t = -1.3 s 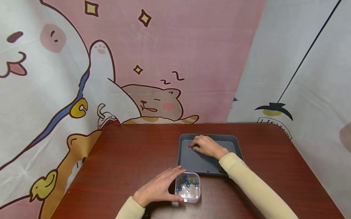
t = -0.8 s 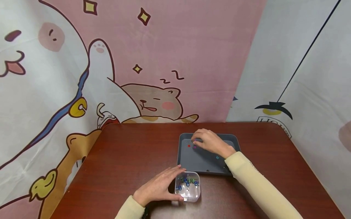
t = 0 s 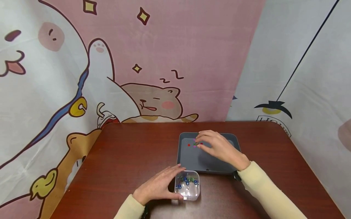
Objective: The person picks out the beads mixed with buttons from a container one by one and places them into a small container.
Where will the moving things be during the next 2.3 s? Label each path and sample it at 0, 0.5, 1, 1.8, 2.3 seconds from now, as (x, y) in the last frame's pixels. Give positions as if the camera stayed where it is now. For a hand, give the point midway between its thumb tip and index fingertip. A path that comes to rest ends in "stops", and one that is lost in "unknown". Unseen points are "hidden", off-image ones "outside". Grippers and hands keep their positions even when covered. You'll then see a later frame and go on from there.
small green glass bead: (196, 144) (196, 154) (195, 164) (195, 174) (193, 180)
right hand: (200, 146) (201, 157) (198, 166) (197, 177) (196, 182)

